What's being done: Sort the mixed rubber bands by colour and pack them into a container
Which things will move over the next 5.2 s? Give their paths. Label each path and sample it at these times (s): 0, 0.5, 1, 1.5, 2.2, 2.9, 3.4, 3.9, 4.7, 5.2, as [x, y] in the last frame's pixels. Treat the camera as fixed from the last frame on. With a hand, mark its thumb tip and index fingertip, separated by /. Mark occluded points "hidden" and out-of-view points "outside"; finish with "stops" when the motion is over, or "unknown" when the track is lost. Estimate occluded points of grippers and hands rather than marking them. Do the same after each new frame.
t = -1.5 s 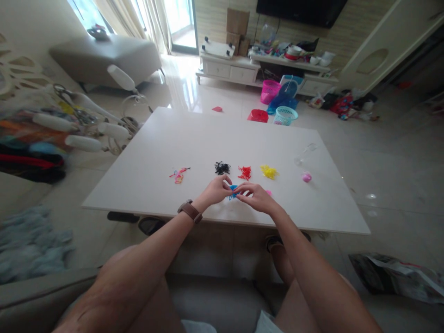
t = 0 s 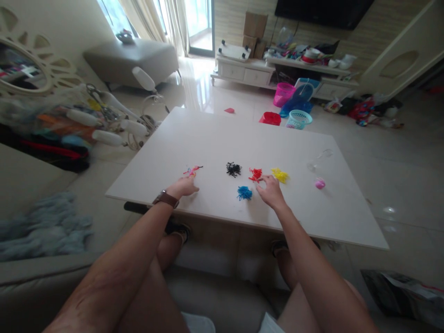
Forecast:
yellow rubber band: hidden hidden hidden hidden [192, 174] [236, 178] [246, 186] [279, 180] [277, 172] hidden
right hand: [258, 185]/[256, 181] [258, 187]/[256, 184] [256, 187]/[254, 185] [255, 188]/[253, 186] [253, 189]/[251, 187] [245, 185]/[244, 179] [245, 187]/[248, 186] [277, 178]/[283, 179] [280, 172]/[281, 171] [246, 190]/[246, 188]

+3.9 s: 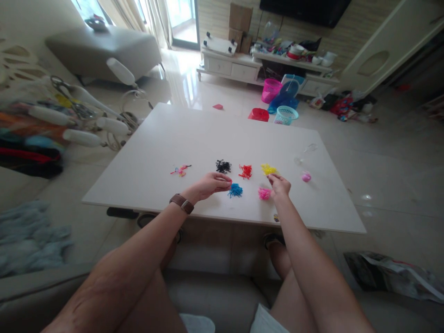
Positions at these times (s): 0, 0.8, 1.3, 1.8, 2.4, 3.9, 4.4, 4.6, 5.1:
left hand: [234, 185]/[230, 182] [234, 185]/[231, 181] [238, 187]/[234, 183] [239, 188]/[235, 184] [237, 188]/[234, 183] [237, 186]/[233, 181] [235, 185]/[232, 183] [224, 185]/[223, 182] [202, 189]/[199, 184]
right hand: [266, 174]/[272, 174] [269, 168]/[269, 166] [236, 187]/[236, 185] [236, 187]/[238, 182] [236, 188]/[238, 181] [241, 187]/[239, 185] [248, 180]/[247, 180] [253, 178]/[252, 177] [246, 179]/[247, 174]

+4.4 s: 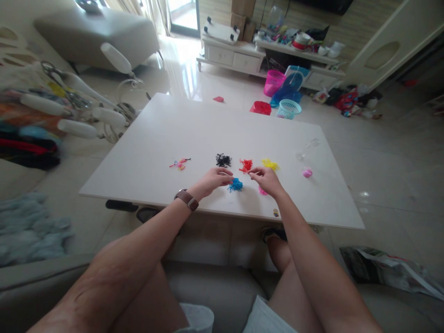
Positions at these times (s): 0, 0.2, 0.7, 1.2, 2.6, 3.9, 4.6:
left hand: [235, 179]/[232, 177] [223, 180]/[223, 177] [202, 183]/[199, 178] [191, 182]/[183, 167] [232, 187]/[241, 175] [235, 179]/[235, 176] [234, 174]/[235, 176]
right hand: [249, 175]/[247, 175] [253, 173]/[252, 171] [246, 174]/[247, 169] [253, 177]/[252, 174] [241, 174]/[238, 167] [234, 179]/[237, 176] [234, 177]/[237, 176]

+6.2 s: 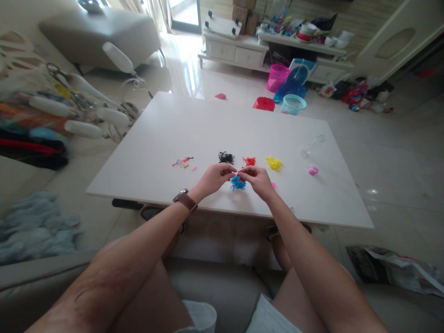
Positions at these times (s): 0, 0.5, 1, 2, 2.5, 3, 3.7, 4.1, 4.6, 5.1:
pink rubber band: [237, 172] [237, 172] [236, 173] [236, 173] [236, 170] [235, 173] [235, 171] [237, 173] [270, 181] hidden
left hand: [235, 175]/[237, 174] [232, 173]/[234, 175] [235, 174]/[237, 171] [231, 172]/[233, 177] [223, 170]/[226, 174] [230, 173]/[231, 176] [223, 172]/[226, 174] [231, 174]/[232, 176] stops
right hand: [237, 174]/[239, 174] [237, 174]/[240, 174] [237, 174]/[239, 174] [236, 174]/[239, 175] [243, 172]/[245, 174] [235, 173]/[239, 175] [242, 172]/[244, 174] [241, 173]/[242, 174] [274, 182]/[270, 181] [278, 182]/[273, 179]

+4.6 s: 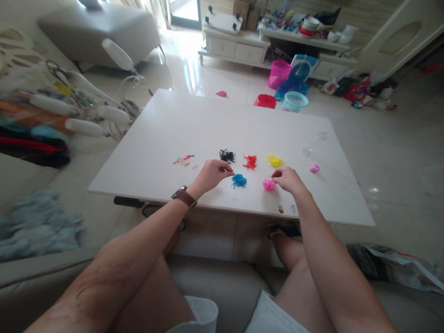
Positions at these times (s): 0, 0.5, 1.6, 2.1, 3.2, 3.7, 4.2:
left hand: [234, 174]/[232, 175] [233, 173]/[233, 172] [238, 169]/[233, 170] [234, 171]/[233, 171] [207, 182]/[201, 172] [200, 176]/[192, 166] [197, 175]/[195, 171]
right hand: [275, 180]/[271, 179] [279, 180]/[274, 177] [238, 184]/[232, 175] [246, 177]/[245, 172] [251, 177]/[250, 172] [250, 179]/[249, 175] [249, 182]/[246, 179]

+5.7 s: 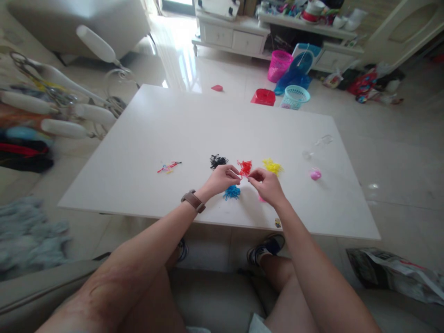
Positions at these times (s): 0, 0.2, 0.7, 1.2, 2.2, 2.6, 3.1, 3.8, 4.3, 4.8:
pink rubber band: [245, 178] [264, 176] [272, 191] hidden hidden hidden hidden hidden hidden hidden
red rubber band: [173, 165] [173, 165] [173, 165] [173, 165] [173, 165] [173, 165] hidden hidden [223, 166] [232, 173]
left hand: [240, 183]/[240, 178] [243, 183]/[243, 178] [243, 185]/[242, 180] [245, 181]/[245, 176] [219, 178]/[220, 174] [206, 180]/[196, 171] [196, 175]/[181, 166] [195, 163]/[190, 161] [226, 172]/[225, 169] [234, 180]/[234, 175]
right hand: [249, 179]/[248, 180] [266, 178]/[264, 180] [275, 190]/[271, 189] [253, 177]/[252, 177] [251, 164]/[252, 165] [248, 168]/[249, 169] [249, 171]/[248, 172] [248, 173]/[247, 175] [237, 174]/[237, 174] [235, 176]/[234, 176]

